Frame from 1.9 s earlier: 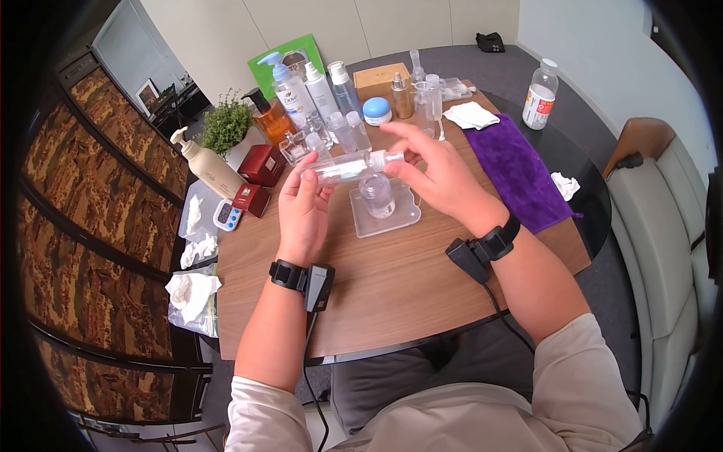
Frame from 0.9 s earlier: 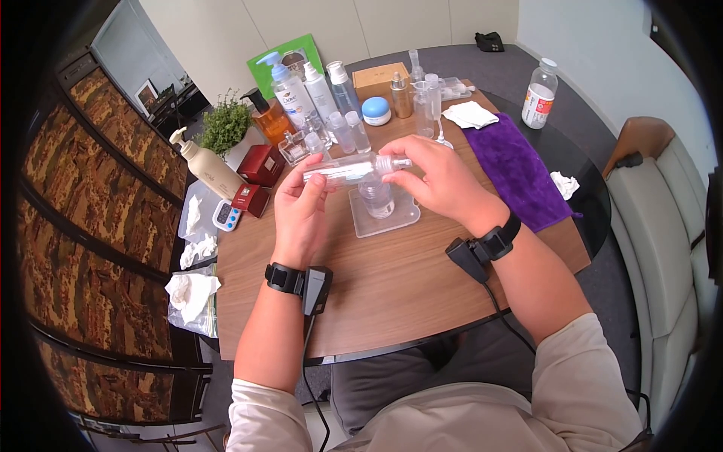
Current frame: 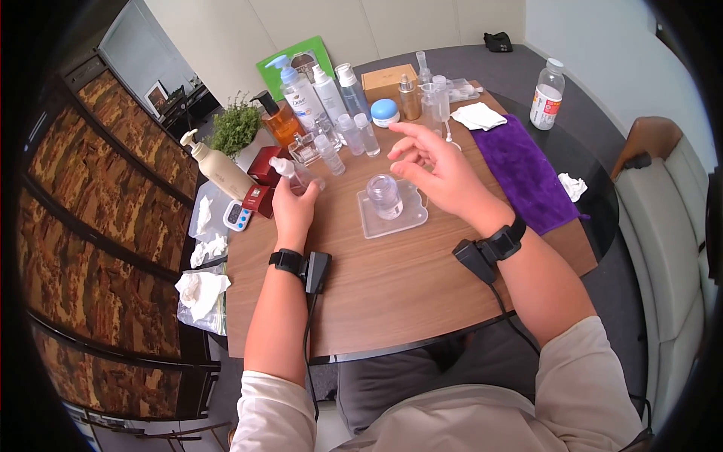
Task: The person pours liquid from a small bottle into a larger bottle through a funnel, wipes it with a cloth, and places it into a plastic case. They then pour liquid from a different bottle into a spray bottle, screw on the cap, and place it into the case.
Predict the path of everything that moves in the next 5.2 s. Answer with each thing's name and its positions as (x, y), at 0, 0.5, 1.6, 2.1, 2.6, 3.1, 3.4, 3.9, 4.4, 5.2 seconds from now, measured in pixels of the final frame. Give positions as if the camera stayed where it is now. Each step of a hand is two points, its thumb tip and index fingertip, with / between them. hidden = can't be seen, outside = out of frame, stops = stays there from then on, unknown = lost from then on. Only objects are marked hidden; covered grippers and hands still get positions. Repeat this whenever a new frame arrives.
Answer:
spray pump top with dip tube: (281, 166) (290, 146) stops
wide clear bottle with blue label: (385, 198) (385, 198) (385, 198) (380, 194) (376, 198) (368, 201) (369, 210) stops
wide white pump cap with tube: (454, 146) (454, 146) (454, 146) (446, 155) (411, 150) (369, 177) (352, 209) (343, 214) (342, 215) (349, 213)
left hand: (316, 180)/(300, 175) (320, 177)/(299, 175) (389, 206)/(355, 172) (387, 204)/(358, 164) (384, 208)/(366, 177) (384, 207)/(370, 178) (390, 211)/(379, 179) (389, 211)/(380, 179) (390, 213)/(381, 179) (394, 217)/(383, 183)
right hand: (392, 169)/(390, 128) (395, 164)/(390, 134) (447, 113)/(445, 100) (449, 168)/(451, 135) (420, 158)/(418, 125) (412, 165)/(395, 126) (394, 197)/(373, 167) (392, 198)/(372, 163) (393, 204)/(370, 143) (398, 204)/(373, 170)

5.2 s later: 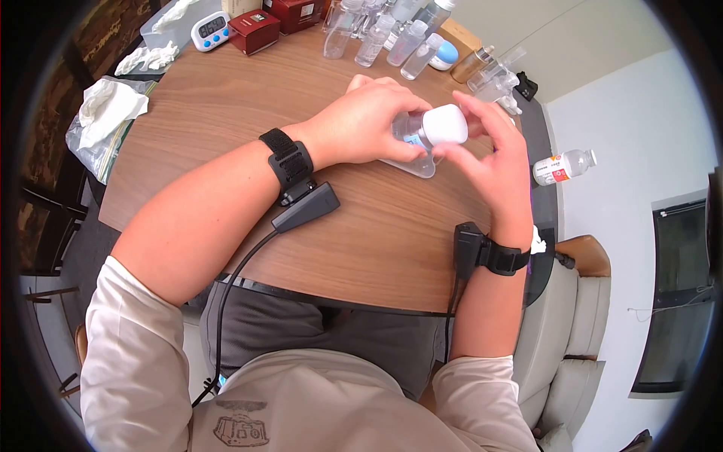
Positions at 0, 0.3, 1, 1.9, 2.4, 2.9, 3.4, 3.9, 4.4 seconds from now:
wide clear bottle with blue label: (411, 131) (413, 139) (412, 136) (411, 131) (539, 159) (531, 188) (523, 179) (523, 184) (525, 191)
wide white pump cap with tube: (445, 125) (443, 128) (425, 109) (421, 103) (570, 155) (554, 200) (543, 171) (529, 163) (542, 171)
folded white tissue: (514, 128) (514, 128) (509, 125) (490, 138) stops
left hand: (416, 155)/(428, 114) (420, 160)/(424, 120) (421, 145)/(429, 82) (421, 136)/(421, 67) (404, 155)/(422, 79) (415, 137)/(410, 83) (412, 129)/(409, 84) (417, 131)/(407, 84) unknown
right hand: (441, 149)/(448, 98) (440, 143)/(441, 103) (501, 133)/(511, 134) (450, 124)/(469, 86) (561, 155)/(573, 141) (545, 204)/(553, 188) (541, 184)/(539, 162) (532, 176)/(525, 154) (542, 177)/(534, 165)

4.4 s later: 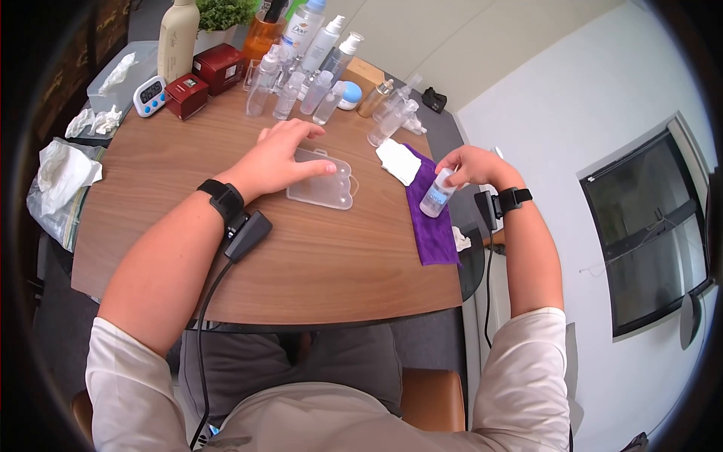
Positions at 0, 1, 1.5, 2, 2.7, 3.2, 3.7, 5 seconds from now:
wide clear bottle with blue label: (436, 199) (439, 204) (435, 203) (442, 217) (437, 208) (429, 208) (438, 203) (402, 161)
wide white pump cap with tube: (447, 179) (459, 194) (454, 193) (465, 229) (445, 203) (428, 183) (462, 199) (427, 144)
right hand: (449, 183)/(440, 175) (464, 208)/(449, 191) (452, 203)/(446, 186) (463, 228)/(460, 218) (448, 235)/(447, 227) (424, 193)/(424, 191) (461, 206)/(458, 194) (426, 158)/(417, 140)

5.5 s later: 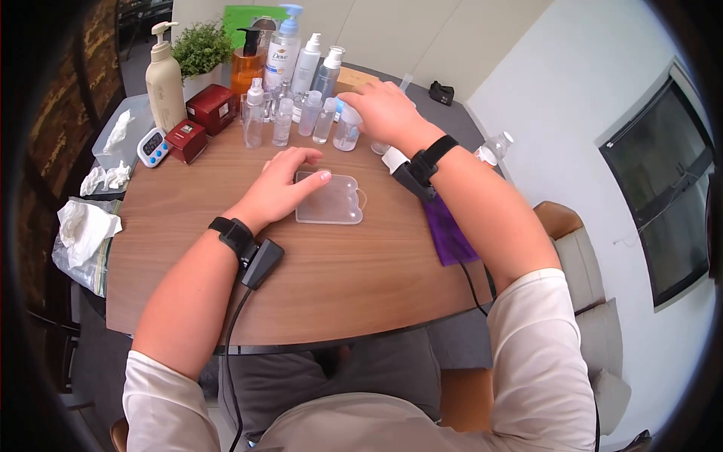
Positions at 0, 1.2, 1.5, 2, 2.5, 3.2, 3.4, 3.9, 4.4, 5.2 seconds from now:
left hand: (322, 176)/(316, 156) (254, 133)/(239, 127) (259, 132)/(255, 128) (272, 139)/(268, 132) (275, 140)/(272, 133) (276, 138)/(272, 130) (280, 138)/(276, 130) (289, 140)/(286, 133) (283, 142)/(282, 134) (288, 146)/(288, 144)
right hand: (362, 125)/(346, 104) (373, 176)/(369, 180) (390, 171)/(388, 171) (488, 237)/(479, 208) (475, 242)/(476, 223) (488, 263)/(486, 226) (485, 256)/(488, 224) (480, 255)/(490, 213) (474, 241)/(472, 220) (475, 243)/(477, 221)

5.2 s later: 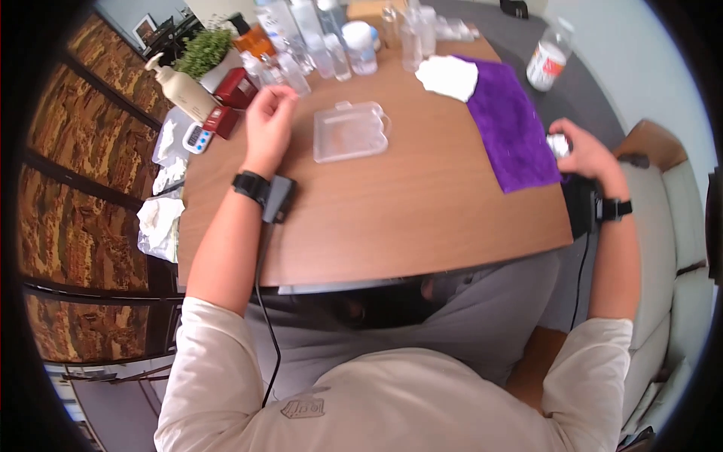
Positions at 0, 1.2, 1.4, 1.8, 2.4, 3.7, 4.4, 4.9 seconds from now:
left hand: (292, 96)/(294, 94) (293, 100)/(293, 105) (269, 94)/(265, 98) (275, 99)/(246, 88) (256, 83)/(227, 66) (269, 81)/(253, 72) (279, 84)/(253, 82) (273, 84)/(245, 83)
right hand: (552, 164)/(553, 136) (401, 77)/(414, 104) (403, 77)/(418, 104) (396, 83)/(414, 112) (392, 84)/(416, 112) (391, 86)/(414, 112) (393, 87)/(415, 114) (387, 90)/(409, 117)

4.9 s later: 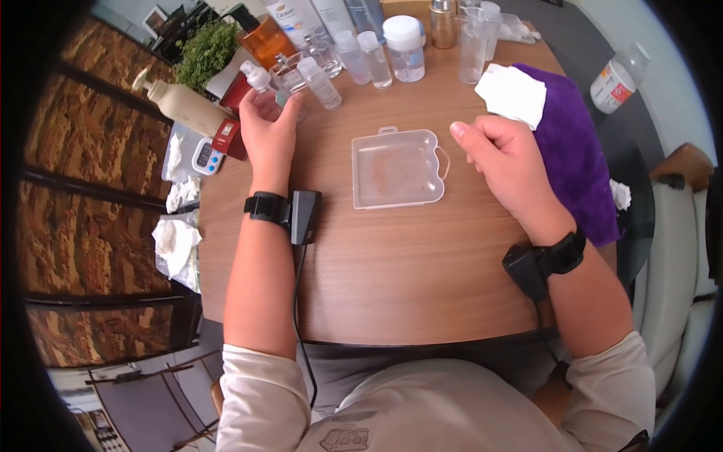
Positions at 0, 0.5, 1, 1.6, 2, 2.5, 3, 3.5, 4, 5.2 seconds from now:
clear slim spray bottle with teal label: (279, 103) (301, 96) (301, 96) (278, 101) (394, 128) (411, 146) (400, 141) (376, 123) (336, 101) (368, 154)
spray pump top with dip tube: (256, 76) (264, 67) (264, 67) (249, 76) (445, 115) (479, 140) (468, 130) (498, 110) (495, 99) (524, 141)
left hand: (292, 95)/(257, 92) (318, 92)/(303, 56) (303, 90)/(272, 60) (284, 103)/(254, 92) (390, 150)/(376, 99) (416, 173)/(403, 137) (402, 163)/(388, 131) (374, 144)/(364, 119) (338, 109)/(345, 94) (302, 109)/(338, 109)
right hand: (451, 126)/(475, 162) (451, 133)/(473, 163) (452, 133)/(473, 163) (452, 128)/(483, 163) (455, 131)/(451, 124) (454, 138)/(466, 130) (445, 151)/(447, 96) (476, 113)/(486, 72) (482, 110)/(488, 70) (535, 140)/(528, 132)

